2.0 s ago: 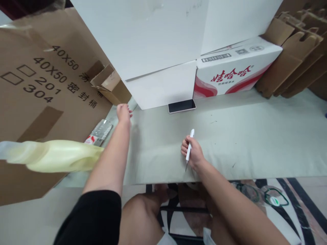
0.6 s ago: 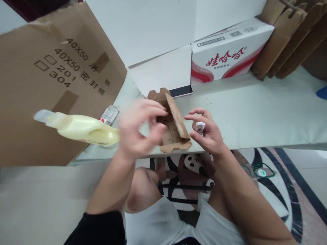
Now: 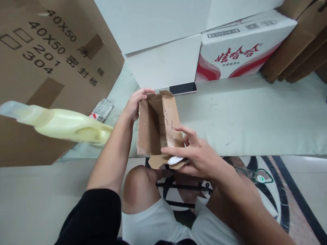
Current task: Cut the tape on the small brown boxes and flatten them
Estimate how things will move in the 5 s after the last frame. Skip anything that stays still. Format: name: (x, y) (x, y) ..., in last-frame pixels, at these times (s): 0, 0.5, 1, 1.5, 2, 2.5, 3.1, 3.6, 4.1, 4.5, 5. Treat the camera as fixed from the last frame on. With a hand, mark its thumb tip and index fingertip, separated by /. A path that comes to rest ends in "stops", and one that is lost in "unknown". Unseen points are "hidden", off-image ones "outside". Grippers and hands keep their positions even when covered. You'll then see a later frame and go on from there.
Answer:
white utility knife: (175, 161) (209, 139) (207, 147) (198, 134) (226, 138) (216, 133) (256, 120) (230, 122) (222, 127) (249, 136) (202, 120)
small brown cardboard box: (159, 127) (176, 123) (172, 128) (161, 111) (189, 105) (189, 110) (189, 116) (190, 120) (188, 120) (193, 119) (172, 111)
left hand: (147, 97)/(153, 93) (139, 98)/(151, 99) (156, 113)/(162, 107) (135, 109)/(143, 103) (168, 118)/(169, 118) (168, 117)/(165, 111) (179, 125)/(183, 114) (185, 131)/(190, 119) (185, 131)/(190, 119) (183, 130)/(189, 118) (155, 114)/(153, 105)
right hand: (174, 163)/(164, 151) (194, 133)/(207, 123) (190, 144)/(185, 137) (187, 133)/(183, 130) (208, 135)/(199, 123) (204, 130)/(199, 122) (268, 109)/(234, 110) (209, 115)/(207, 116) (208, 118)/(204, 124) (232, 124)/(224, 133) (211, 127)/(205, 115)

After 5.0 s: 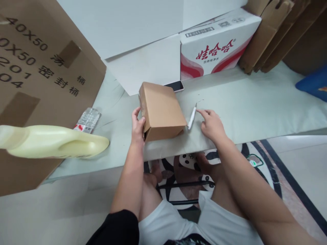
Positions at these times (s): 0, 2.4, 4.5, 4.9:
small brown cardboard box: (161, 112) (167, 121) hidden hidden
small brown cardboard box: hidden hidden (62, 77) (83, 76)
right hand: (202, 122)/(194, 112) (211, 109)/(212, 102) (115, 136)/(109, 128) (97, 81)/(100, 82)

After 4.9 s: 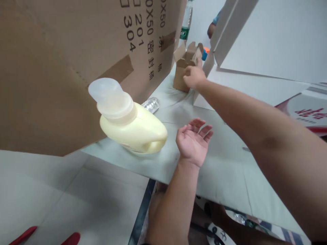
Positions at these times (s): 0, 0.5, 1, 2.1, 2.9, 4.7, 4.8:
white utility knife: (246, 149) (246, 149) (246, 149) (246, 149) (246, 149) outside outside
small brown cardboard box: (187, 67) (195, 100) outside outside outside outside outside
left hand: (187, 125)/(197, 120) (194, 139)/(202, 134) (240, 133)/(241, 130) (238, 132)/(231, 141) (297, 180)/(284, 164) (280, 172)/(285, 166) (281, 172)/(286, 167)
right hand: (185, 76)/(184, 77) (219, 118)/(213, 120) (319, 232)/(303, 209) outside/(304, 183) outside/(316, 180) outside outside

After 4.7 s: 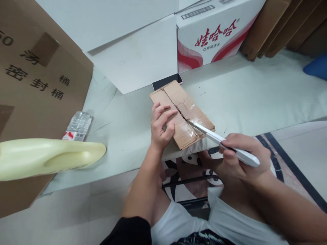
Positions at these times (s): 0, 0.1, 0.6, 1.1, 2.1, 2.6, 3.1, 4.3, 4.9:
white utility knife: (223, 142) (223, 141) (239, 155) (228, 107) (201, 104) stops
small brown cardboard box: (182, 114) (182, 114) (183, 115) (182, 115) (153, 107) (176, 104) (174, 103) (161, 118) (162, 108)
left hand: (171, 121)/(176, 113) (171, 121)/(176, 113) (171, 121)/(176, 113) (172, 119)/(176, 112) (120, 116)/(135, 101) (151, 114)/(152, 115) unknown
right hand: (222, 153)/(220, 145) (222, 155)/(219, 147) (238, 163)/(231, 157) (218, 134)/(215, 118) (191, 128)/(188, 113) (191, 124)/(200, 98) (197, 119)/(204, 100) (211, 108)/(215, 99) (206, 121)/(199, 113)

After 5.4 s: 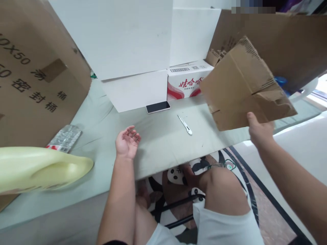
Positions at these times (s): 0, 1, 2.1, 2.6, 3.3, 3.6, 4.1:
white utility knife: (185, 125) (185, 125) (185, 125) (178, 129) (186, 140) (183, 145) (187, 142)
small brown cardboard box: (244, 87) hidden (217, 76) stops
left hand: (127, 131)/(132, 128) (133, 126)/(139, 125) (135, 124)/(141, 125) (154, 140)/(156, 140) (159, 150)/(157, 141) stops

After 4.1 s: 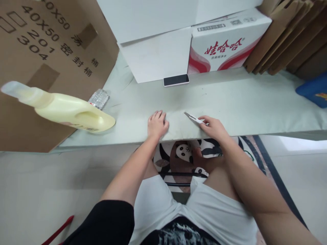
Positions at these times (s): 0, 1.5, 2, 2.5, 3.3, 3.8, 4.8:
white utility knife: (196, 120) (208, 107) (191, 99) (199, 101) (233, 91) (262, 87) (236, 95)
small brown cardboard box: hidden (111, 56) (117, 59) (125, 63) (207, 98) (213, 93) (202, 104)
left hand: (165, 121)/(166, 114) (154, 116)/(157, 110) unknown
right hand: (201, 124)/(197, 120) (203, 114)/(204, 105) (190, 110)/(186, 107) (193, 112)/(189, 106) (199, 114)/(211, 89) (233, 96)/(240, 90) (218, 103)/(221, 95)

